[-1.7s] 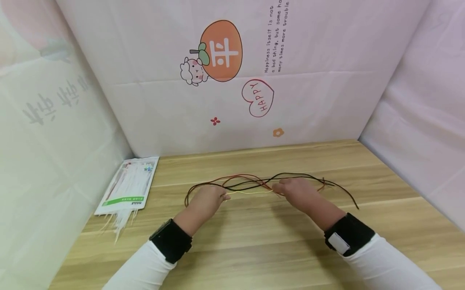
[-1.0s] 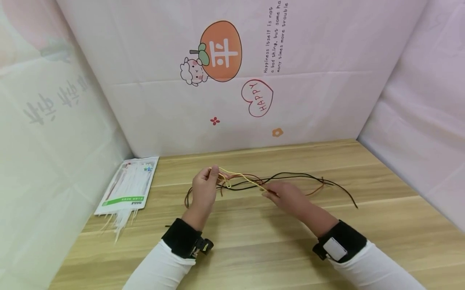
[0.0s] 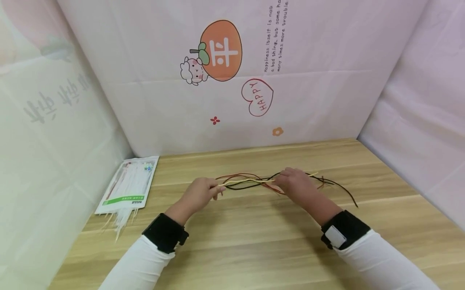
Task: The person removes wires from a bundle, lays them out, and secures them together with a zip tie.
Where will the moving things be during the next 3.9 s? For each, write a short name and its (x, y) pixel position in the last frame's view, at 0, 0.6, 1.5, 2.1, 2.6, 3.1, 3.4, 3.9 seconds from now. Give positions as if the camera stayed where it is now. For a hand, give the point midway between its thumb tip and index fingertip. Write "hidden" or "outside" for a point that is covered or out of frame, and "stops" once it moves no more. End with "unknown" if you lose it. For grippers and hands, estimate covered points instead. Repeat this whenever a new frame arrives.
yellow wires: (254, 180) (252, 174) (252, 179) (253, 185) (252, 189) (251, 184) (251, 187) (251, 194)
left hand: (226, 193) (210, 161) (206, 166) (213, 189) (206, 200) (202, 194) (201, 195) (196, 196)
right hand: (279, 185) (278, 189) (281, 184) (296, 180) (301, 178) (306, 182) (305, 180) (309, 185)

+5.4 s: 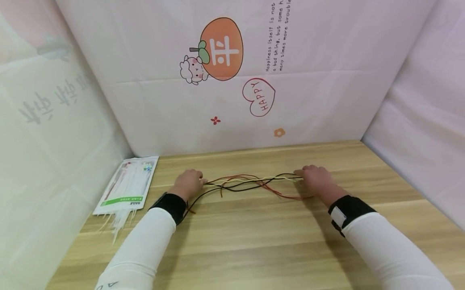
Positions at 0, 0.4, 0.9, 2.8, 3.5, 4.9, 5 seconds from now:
white zip tie: hidden hidden hidden hidden (101, 204) (239, 178) (249, 180)
left hand: (209, 181) (208, 176) (201, 180) (114, 223) (97, 206) (199, 183) (208, 187)
right hand: (301, 178) (296, 174) (284, 181) (197, 228) (206, 219) (241, 188) (248, 180)

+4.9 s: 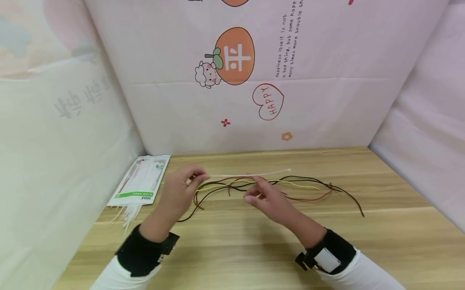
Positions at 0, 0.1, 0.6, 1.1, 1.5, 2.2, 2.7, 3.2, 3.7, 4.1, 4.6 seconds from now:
yellow wires: (248, 182) (248, 182) (248, 182) (248, 182) (248, 182) (270, 175) (270, 177) (270, 179) stops
white zip tie: (248, 175) (258, 177) (278, 184) (295, 208) (293, 214) (288, 201) (284, 195) (277, 191) (271, 192) stops
left hand: (212, 178) (220, 182) (238, 191) (253, 181) (262, 178) (266, 180) (263, 185) (263, 185) (264, 185) (265, 179) (269, 177)
right hand: (250, 186) (256, 178) (281, 188) (298, 211) (295, 216) (292, 205) (290, 199) (281, 197) (279, 196) (279, 200) (281, 201)

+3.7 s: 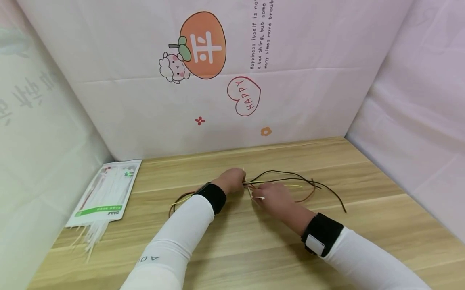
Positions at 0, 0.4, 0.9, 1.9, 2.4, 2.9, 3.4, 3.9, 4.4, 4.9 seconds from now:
white zip tie: (252, 195) (251, 193) (252, 193) (249, 188) (254, 188) stops
left hand: (245, 186) (245, 180) (250, 177) (254, 165) (256, 168) (260, 167) (260, 168) (260, 167) (259, 168) (261, 172)
right hand: (260, 199) (260, 202) (262, 203) (259, 186) (259, 168) stops

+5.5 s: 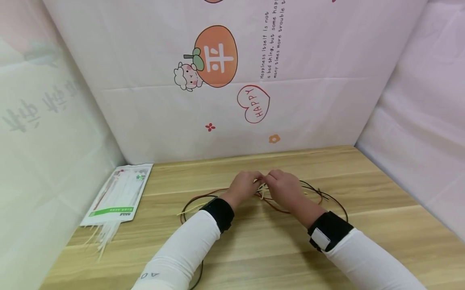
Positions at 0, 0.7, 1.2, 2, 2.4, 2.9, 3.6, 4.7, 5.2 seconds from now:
white zip tie: (263, 190) (262, 188) (262, 188) (263, 188) (263, 187) (264, 188) (266, 193) (273, 192) (274, 198)
left hand: (270, 180) (268, 181) (268, 181) (268, 181) (267, 181) (268, 184) (266, 185) stops
right hand: (270, 181) (267, 183) (267, 182) (268, 183) (267, 182) (267, 186) (269, 189) (266, 187) (269, 192)

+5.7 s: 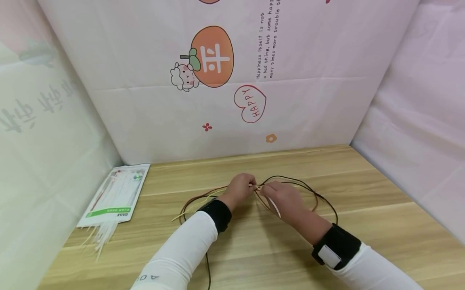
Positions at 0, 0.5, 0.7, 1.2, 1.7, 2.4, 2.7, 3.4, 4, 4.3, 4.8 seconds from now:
yellow wires: (256, 189) (259, 193) (258, 195) (258, 192) (259, 192) (255, 191) (254, 191) (253, 191) (251, 196) stops
white zip tie: (271, 201) (278, 196) (278, 197) (269, 214) (263, 229) (256, 220) (252, 211) (249, 216) (257, 231) stops
left hand: (261, 188) (262, 191) (261, 197) (258, 193) (264, 193) (263, 195) (262, 194) (262, 193) (247, 201) (239, 200) (230, 203)
right hand: (265, 192) (271, 189) (270, 189) (269, 209) (267, 226) (263, 196) (261, 196) (261, 195) (266, 202) (267, 201) (263, 201)

